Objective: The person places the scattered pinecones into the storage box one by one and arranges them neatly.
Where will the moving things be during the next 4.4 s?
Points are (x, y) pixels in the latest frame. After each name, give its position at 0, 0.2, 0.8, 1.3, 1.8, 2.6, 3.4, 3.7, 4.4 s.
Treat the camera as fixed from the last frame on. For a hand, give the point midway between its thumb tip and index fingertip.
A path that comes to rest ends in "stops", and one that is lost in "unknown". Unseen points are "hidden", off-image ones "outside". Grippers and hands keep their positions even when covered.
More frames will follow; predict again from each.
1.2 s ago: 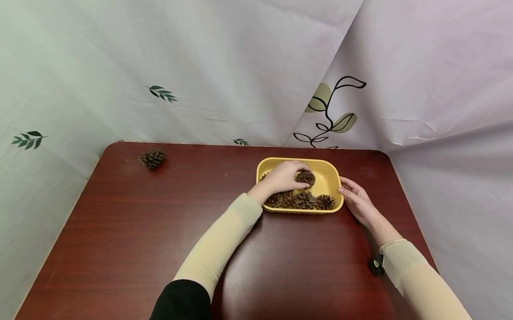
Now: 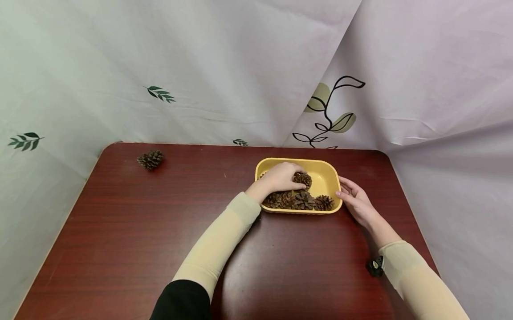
left hand: (305, 180) (303, 179) (302, 177) (295, 171) (276, 162) (225, 155) (183, 157) (169, 154) (154, 154)

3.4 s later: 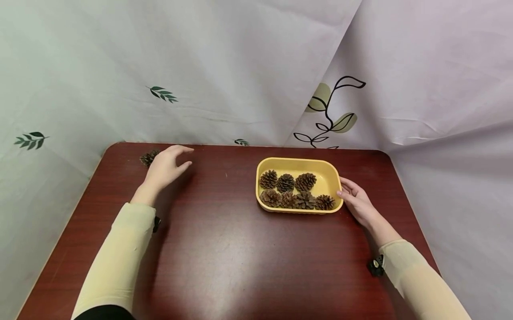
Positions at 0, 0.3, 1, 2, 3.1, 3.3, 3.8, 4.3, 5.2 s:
dark brown pinecone: (150, 158) (152, 158) (156, 157) (155, 158) (176, 159) (182, 159) (201, 159) (216, 155) (255, 152)
left hand: (185, 156) (171, 154) (156, 154) (151, 156) (173, 157) (181, 157) (201, 156) (218, 153) (260, 149)

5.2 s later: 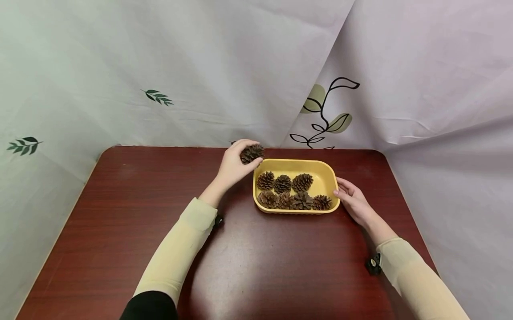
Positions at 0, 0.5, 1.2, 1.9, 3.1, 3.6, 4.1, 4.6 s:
dark brown pinecone: (252, 154) (278, 159) (306, 166) (321, 168) (325, 177) (323, 180) (323, 184) (323, 184)
left hand: (256, 150) (284, 156) (313, 167) (329, 166) (329, 179) (328, 182) stops

